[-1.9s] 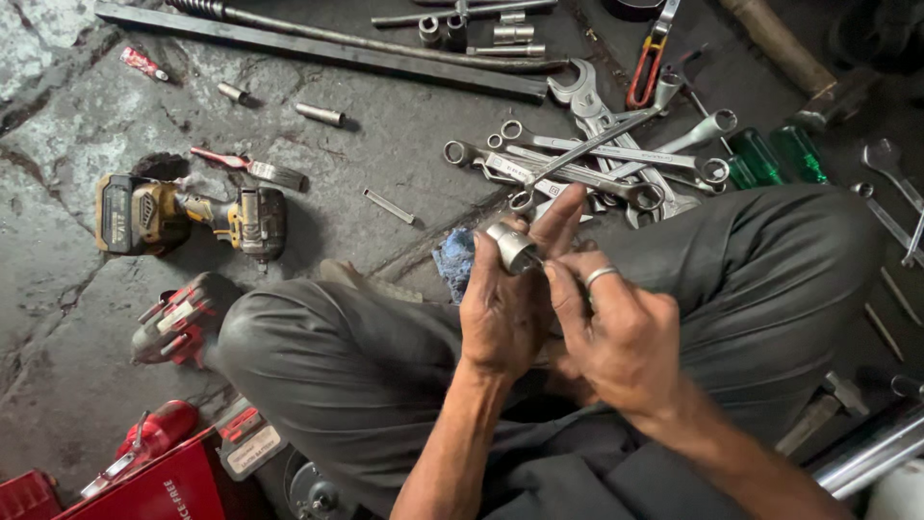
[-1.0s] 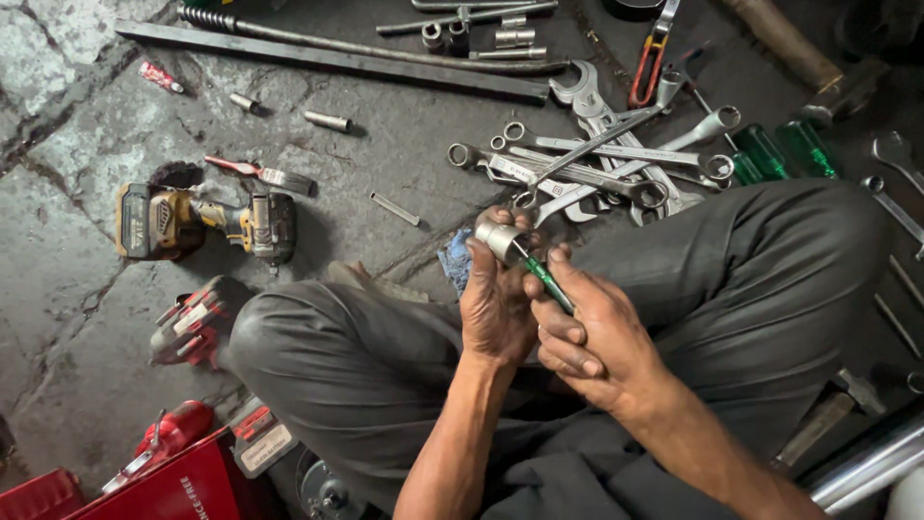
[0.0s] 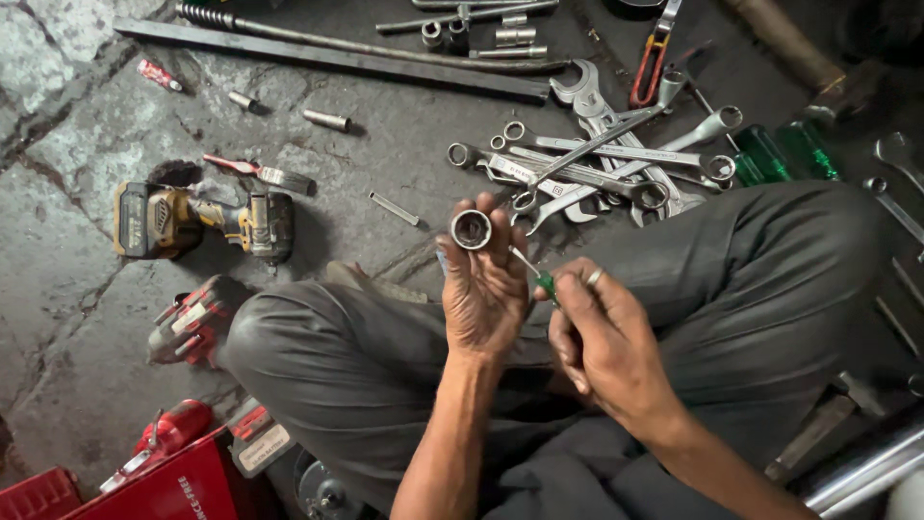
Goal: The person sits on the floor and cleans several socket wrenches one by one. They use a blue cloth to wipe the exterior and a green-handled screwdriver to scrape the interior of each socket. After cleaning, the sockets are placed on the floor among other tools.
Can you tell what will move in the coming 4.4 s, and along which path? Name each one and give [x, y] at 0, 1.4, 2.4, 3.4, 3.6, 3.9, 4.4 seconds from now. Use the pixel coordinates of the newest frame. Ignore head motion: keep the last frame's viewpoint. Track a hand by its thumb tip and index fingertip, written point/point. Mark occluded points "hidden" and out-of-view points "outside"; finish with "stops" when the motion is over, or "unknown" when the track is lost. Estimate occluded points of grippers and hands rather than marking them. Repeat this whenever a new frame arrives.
short silver socket: [471, 230] [454, 242] [485, 254] [497, 268] stops
small green-handled screwdriver: [544, 282] [566, 348] [564, 286] [557, 290] [551, 293] [557, 290] [560, 292]
left hand: [439, 239]/[465, 208] [411, 249]/[463, 226] [449, 270]/[480, 227] [451, 268]/[503, 244] [447, 264]/[504, 241] [456, 259]/[509, 240] [456, 258]/[512, 240]
right hand: [566, 279]/[545, 295] [579, 344]/[566, 356] [557, 293]/[566, 257] [550, 304]/[541, 268] [543, 303]/[532, 270] [550, 301]/[540, 267] [537, 304]/[536, 264]

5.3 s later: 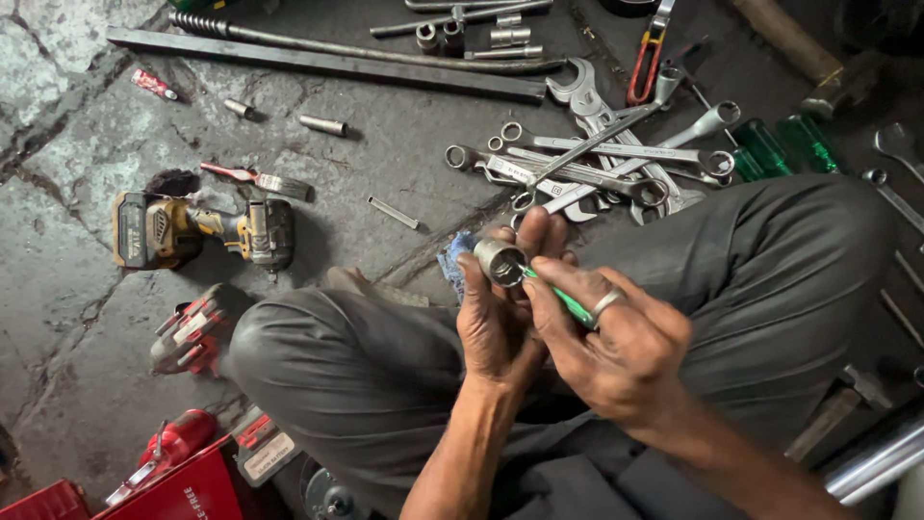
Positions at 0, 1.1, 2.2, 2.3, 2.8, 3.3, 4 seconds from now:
short silver socket: [500, 261] [498, 258] [505, 257] [502, 258] [508, 267] [514, 267] [460, 249]
small green-handled screwdriver: [557, 295] [531, 271] [585, 290] [584, 297] [586, 302] [549, 285] [554, 300]
left hand: [460, 257]/[507, 233] [454, 256]/[504, 235] [464, 254]/[510, 234] [460, 257]/[508, 238] [463, 265]/[512, 242] [472, 268]/[517, 243] [419, 251]/[463, 230]
right hand: [537, 289]/[527, 279] [534, 281]/[535, 256] [557, 297]/[548, 275] [554, 292]/[551, 270] [548, 294]/[548, 273] [543, 297]/[559, 276] [566, 303]/[552, 294]

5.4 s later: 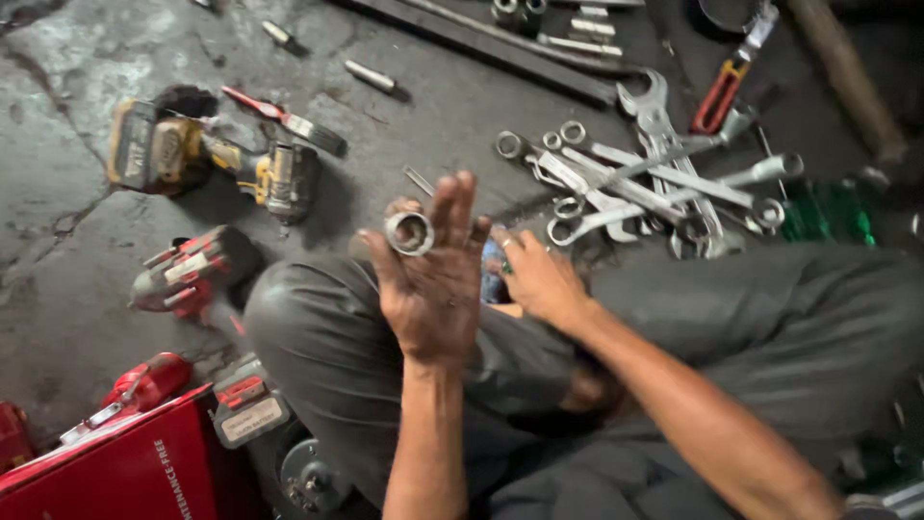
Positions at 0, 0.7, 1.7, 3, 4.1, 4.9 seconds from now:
short silver socket: [409, 233] [483, 246] [492, 244] [594, 258] [471, 210] [485, 26]
small green-handled screwdriver: [504, 266] [601, 290] [583, 279] [673, 255] [653, 268] [592, 313]
blue cloth: [492, 274] [514, 290] [504, 302] [611, 286] [624, 264] [621, 278]
left hand: [365, 238]/[415, 216] [445, 255]/[479, 229] [463, 253]/[490, 233] [571, 241]/[567, 217] [490, 203]/[473, 177] [498, 25]/[506, 6]
right hand: [497, 269]/[500, 246] [534, 263]/[523, 252] [543, 289]/[552, 225] [629, 248]/[649, 212] [634, 265]/[628, 243] [612, 318]/[591, 287]

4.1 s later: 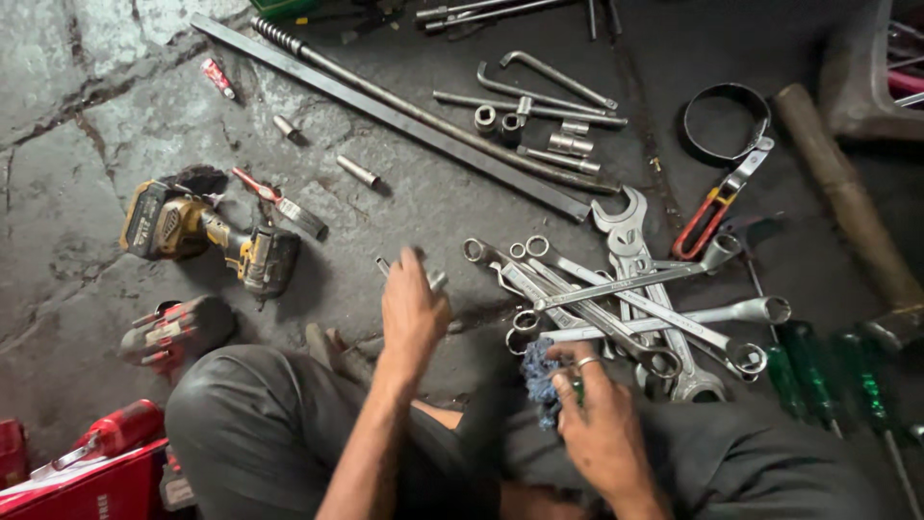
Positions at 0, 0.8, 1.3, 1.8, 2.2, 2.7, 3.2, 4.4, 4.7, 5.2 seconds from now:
short silver socket: [432, 283] [478, 102] [470, 104] stops
long silver socket: [570, 144] [570, 144] [570, 144] [599, 142] [531, 244] [420, 341] [429, 354] [452, 369] [435, 376] [443, 382]
small green-handled screwdriver: [576, 386] [525, 414] [547, 403] [572, 390] [597, 377] [455, 458] [410, 452] [487, 460] [505, 469] [488, 479]
blue cloth: [543, 378] [566, 380] [571, 368] [571, 373] [533, 387] [353, 429] stops
left hand: [437, 285]/[422, 259] [476, 109]/[486, 91] [590, 147]/[609, 119] [601, 147]/[598, 132] [524, 222]/[525, 245] [380, 317]/[402, 353] [397, 329]/[414, 353] [436, 339]/[436, 379] [411, 342]/[411, 394] [421, 382]/[427, 386]
right hand: [556, 380]/[555, 353] [547, 423]/[530, 385] [556, 419]/[556, 371] [565, 387]/[572, 353] [567, 375]/[589, 348] [433, 441]/[441, 416] [397, 431]/[392, 413] [463, 448]/[466, 426] [486, 446]/[489, 429] [457, 448]/[450, 412]

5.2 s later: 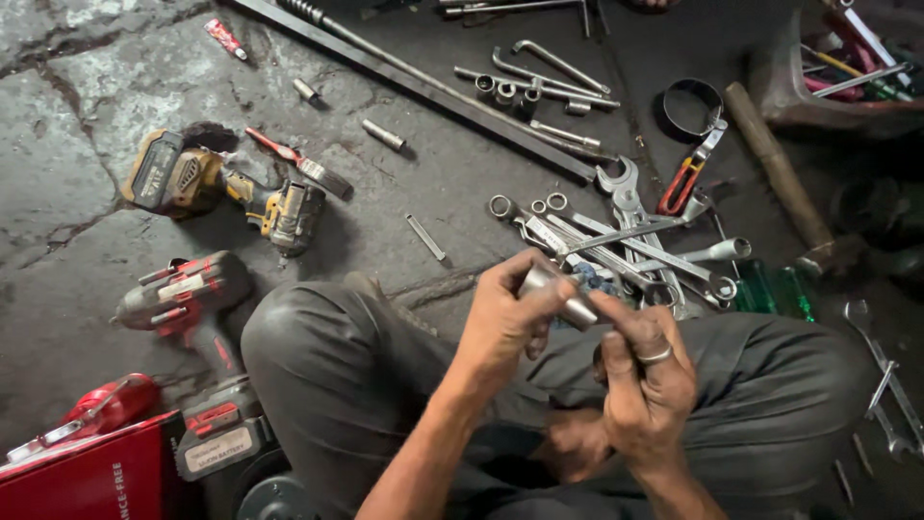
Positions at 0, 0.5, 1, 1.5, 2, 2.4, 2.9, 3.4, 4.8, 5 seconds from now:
long silver socket: [560, 296] [550, 314] [511, 293] [514, 298] [513, 299] [513, 299] [512, 299] [520, 296] [508, 295] [508, 290]
small green-handled screwdriver: [623, 363] [614, 370] [580, 370] [592, 370] hidden hidden hidden hidden [543, 331] [540, 330]
left hand: [569, 282]/[559, 293] [596, 334]/[600, 323] [458, 247]/[512, 279] [482, 252]/[517, 273] [491, 258]/[513, 271] [490, 256]/[512, 270] [493, 259]/[515, 270] [495, 260]/[520, 274] [475, 246]/[508, 261] [461, 245]/[510, 258]
right hand: [605, 334]/[602, 301] [580, 358]/[589, 334] [563, 373]/[589, 338] [569, 362]/[572, 344] [545, 355]/[545, 341] [545, 348]/[544, 333] [545, 351]/[543, 333] [548, 344]/[548, 326] [561, 332]/[558, 331] [571, 332]/[567, 328]

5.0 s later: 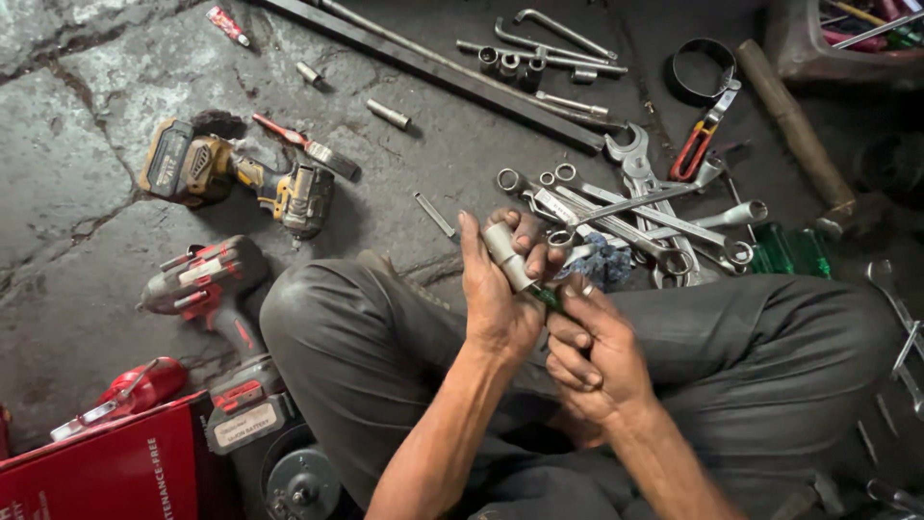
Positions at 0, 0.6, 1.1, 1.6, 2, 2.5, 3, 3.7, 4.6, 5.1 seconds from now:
long silver socket: [510, 257] [532, 258] [523, 249] [570, 274] [610, 269] [545, 290] [549, 271] [549, 276] [564, 286] [562, 282]
small green-handled screwdriver: [544, 296] [597, 312] [623, 297] [620, 311] [615, 299] [606, 280] [617, 288] [632, 298] [573, 274] hidden
left hand: [460, 214]/[510, 225] [475, 220]/[518, 229] [471, 221]/[518, 217] [518, 235]/[570, 191] [474, 226]/[538, 175] [462, 227]/[535, 176] [459, 231]/[533, 178] [511, 224]/[551, 240] [519, 223]/[554, 261] [520, 222]/[560, 266]
right hand: [576, 297]/[572, 292] [577, 285]/[573, 282] [645, 301]/[614, 264] [555, 317]/[598, 263] [625, 287]/[625, 247] [541, 307]/[543, 255] [536, 284]/[552, 239] [603, 309]/[609, 257] [604, 312]/[580, 278] [618, 330]/[592, 294]

